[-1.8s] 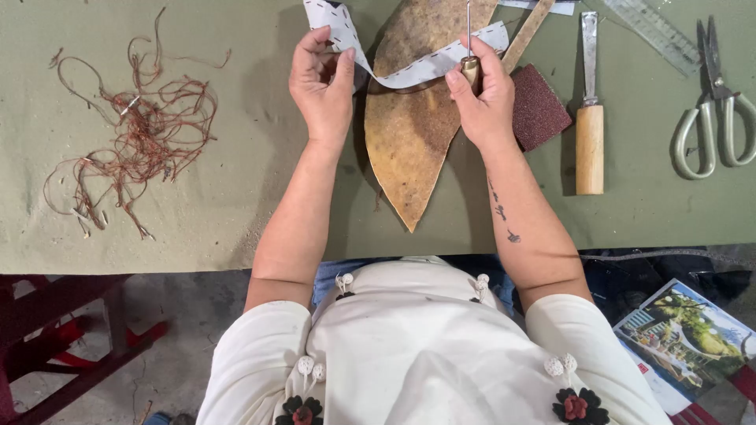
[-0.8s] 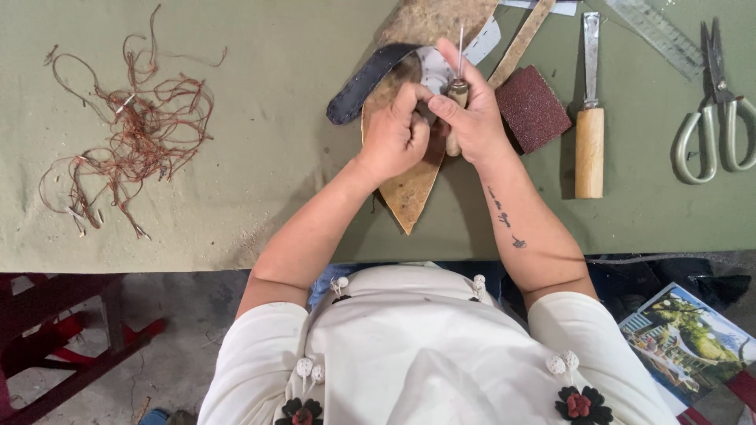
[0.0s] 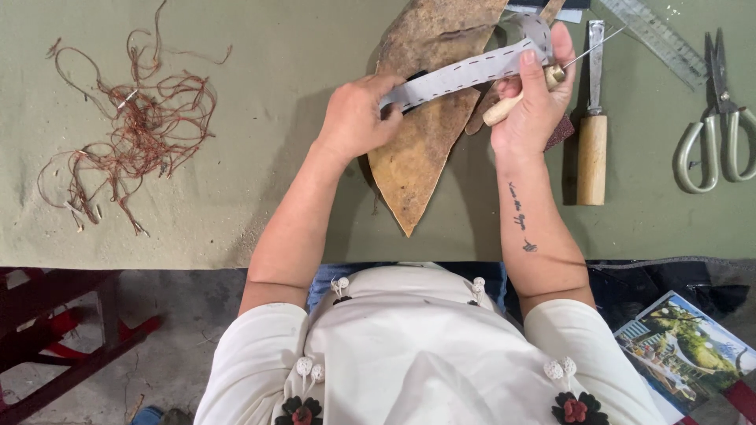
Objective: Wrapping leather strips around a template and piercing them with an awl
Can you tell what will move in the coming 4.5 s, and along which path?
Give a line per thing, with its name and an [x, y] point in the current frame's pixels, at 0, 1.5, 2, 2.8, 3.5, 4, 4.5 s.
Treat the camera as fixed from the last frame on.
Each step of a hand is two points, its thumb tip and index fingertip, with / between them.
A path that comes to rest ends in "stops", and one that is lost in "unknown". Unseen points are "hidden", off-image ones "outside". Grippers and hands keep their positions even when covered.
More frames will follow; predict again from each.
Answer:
black and gray stitched leather strip: [478, 68] [483, 61] [484, 61] [475, 67] [466, 49] [445, 40] [428, 75]
wooden-handled awl: [547, 78] [547, 72] [545, 71] [537, 71] [534, 81] [492, 94] [420, 118]
left hand: [392, 106]/[402, 89] [480, 424]/[504, 410] outside [430, 85]/[430, 58] [412, 68]/[413, 52] [391, 59]/[394, 46] [386, 54]/[399, 53]
right hand: [529, 52]/[558, 33] [532, 46]/[553, 31] [527, 45]/[550, 30] [507, 54]/[535, 29] [552, 48]/[567, 27] [481, 91]/[531, 48] [411, 126]/[411, 76]

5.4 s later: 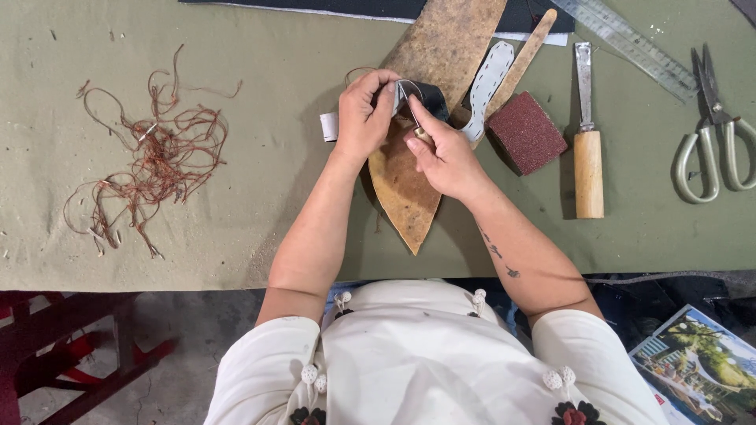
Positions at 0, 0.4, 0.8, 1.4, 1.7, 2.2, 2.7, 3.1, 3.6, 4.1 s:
black and gray stitched leather strip: [428, 98] [425, 95] [427, 95] [432, 69] [414, 62] [404, 107] stops
wooden-handled awl: [422, 136] [422, 134] [423, 131] [456, 106] [467, 105] [451, 111] stops
left hand: [389, 85]/[401, 84] [391, 86]/[394, 84] [397, 97]/[396, 102] [378, 87]/[383, 78] [305, 92]/[315, 62] [268, 64]/[275, 55] [272, 60]/[282, 51] stops
right hand: [411, 144]/[411, 97] [412, 137]/[413, 97] [415, 134]/[413, 97] [443, 106]/[446, 81] [452, 107]/[460, 83] [436, 111]/[440, 89] stops

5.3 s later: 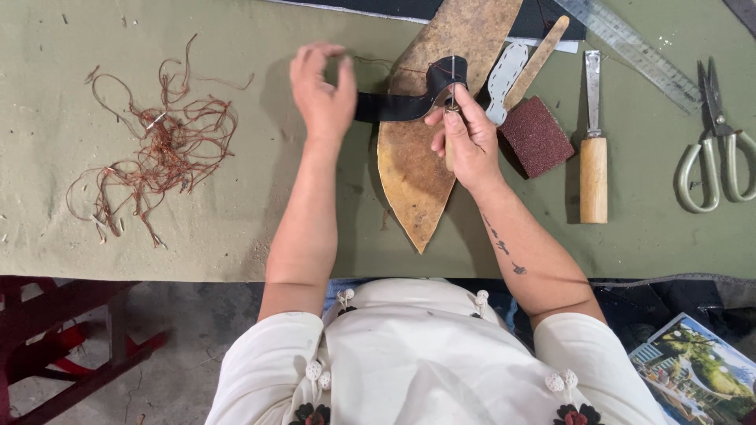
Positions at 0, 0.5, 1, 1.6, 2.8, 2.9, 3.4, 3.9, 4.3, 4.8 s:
black and gray stitched leather strip: [428, 97] [433, 90] [435, 73] [421, 99] [444, 88] [440, 85] [433, 93] stops
wooden-handled awl: [452, 109] [435, 120] [472, 106] [444, 114] [447, 117] [453, 114] [441, 120] [435, 124] stops
left hand: [344, 59]/[344, 53] [416, 124]/[426, 75] [384, 107]/[388, 73] [360, 101]/[342, 24] [421, 106]/[414, 108] [410, 104]/[409, 103] [367, 72]/[364, 68] [419, 102]/[421, 96] [414, 99]/[417, 94] [417, 99]/[419, 103]
right hand: [449, 119]/[459, 83] [434, 130]/[431, 104] [468, 108]/[461, 88] [439, 117]/[434, 95] [437, 122]/[434, 103] [445, 114]/[442, 96] [433, 121]/[430, 104] [428, 130]/[429, 105] stops

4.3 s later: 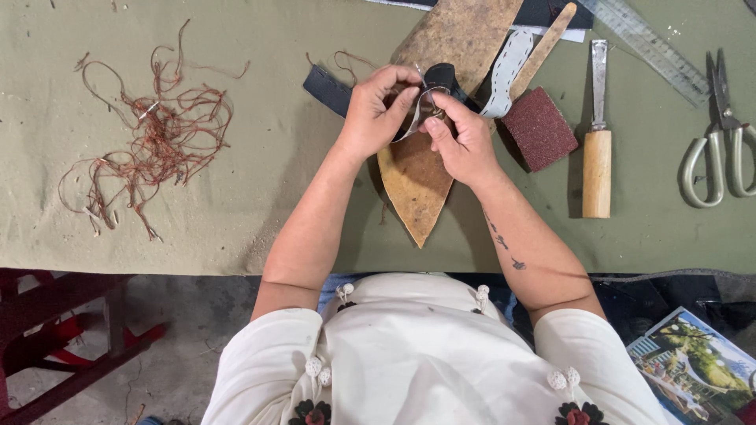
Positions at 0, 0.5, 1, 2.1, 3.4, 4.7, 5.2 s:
wooden-handled awl: [437, 114] [436, 116] [432, 118] [477, 92] [440, 117] [435, 117] [432, 118]
left hand: [415, 88]/[419, 84] [418, 89]/[420, 93] [395, 73]/[398, 74] [282, 37]/[286, 33] [416, 108]/[422, 76] [411, 101]/[414, 74] [414, 96]/[414, 91]
right hand: [430, 121]/[428, 95] [429, 122]/[427, 97] [424, 126]/[423, 99] [468, 100]/[491, 61] [433, 128]/[432, 100] [426, 124]/[424, 97] [425, 126]/[424, 99]

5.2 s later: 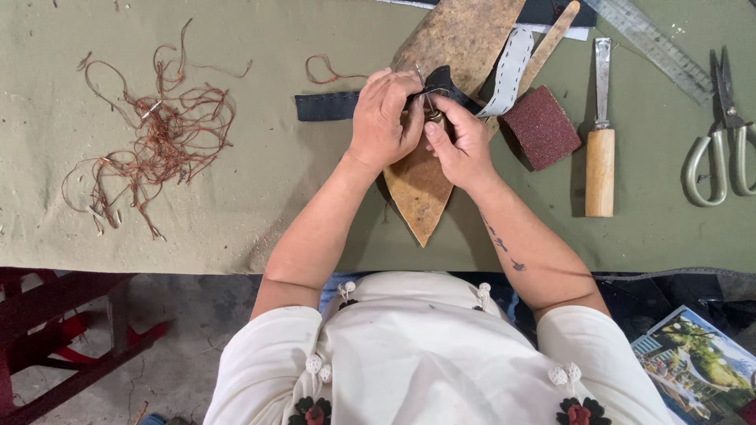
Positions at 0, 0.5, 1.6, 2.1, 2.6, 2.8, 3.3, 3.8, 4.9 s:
wooden-handled awl: [435, 117] [436, 116] [431, 116] [430, 118] [430, 120] [427, 122] [430, 120] [433, 119] [483, 95]
left hand: [417, 95]/[417, 90] [415, 93]/[418, 93] [408, 81]/[409, 88] [398, 73]/[399, 79] [394, 73]/[397, 78] [395, 73]/[395, 76] [398, 71]/[406, 74] [401, 75]/[405, 79] [411, 82]/[413, 94]
right hand: [428, 125]/[427, 97] [429, 123]/[425, 97] [423, 123]/[421, 93] [424, 129]/[423, 98] [423, 128]/[422, 96] [421, 127]/[416, 101] [424, 127]/[422, 97] [429, 124]/[422, 98] [480, 98]/[480, 68]

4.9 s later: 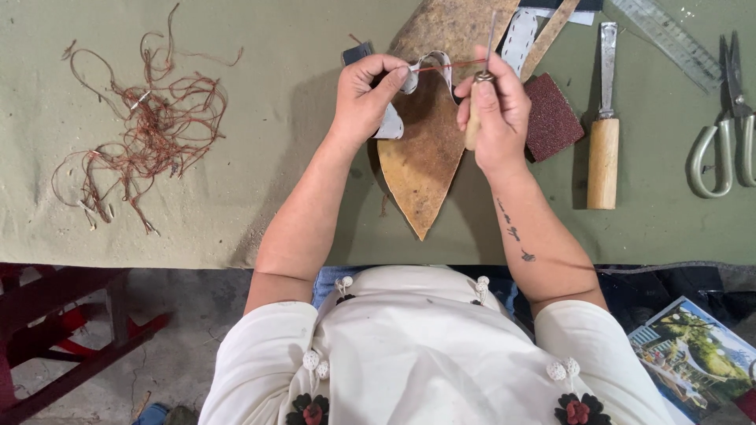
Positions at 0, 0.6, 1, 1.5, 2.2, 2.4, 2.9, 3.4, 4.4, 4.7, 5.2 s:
black and gray stitched leather strip: [430, 61] [405, 61] [425, 81] [426, 108] [405, 64] [402, 66] [409, 66] [410, 69] [416, 60] [429, 52] [430, 42]
wooden-handled awl: [483, 81] [563, 64] [441, 117] [461, 112] [491, 96] [428, 133] [428, 125] [424, 125] [419, 117] [426, 108] [473, 82]
left hand: [407, 68]/[410, 81] [352, 40]/[355, 49] [407, 81]/[420, 71] [406, 99]/[434, 81] [381, 91]/[379, 85] [374, 83]/[374, 86] [379, 86]/[402, 80] [401, 67]/[390, 86] [407, 78]/[408, 78] [423, 88]/[425, 72] [357, 50]/[358, 46]
right hand: [479, 85]/[480, 52] [561, 47]/[612, 15] [403, 150]/[442, 64] [431, 133]/[442, 62] [501, 80]/[473, 43] [424, 139]/[407, 102] [423, 133]/[416, 95] [418, 133]/[413, 97] [416, 126]/[411, 89] [420, 114]/[419, 80] [462, 85]/[473, 51]

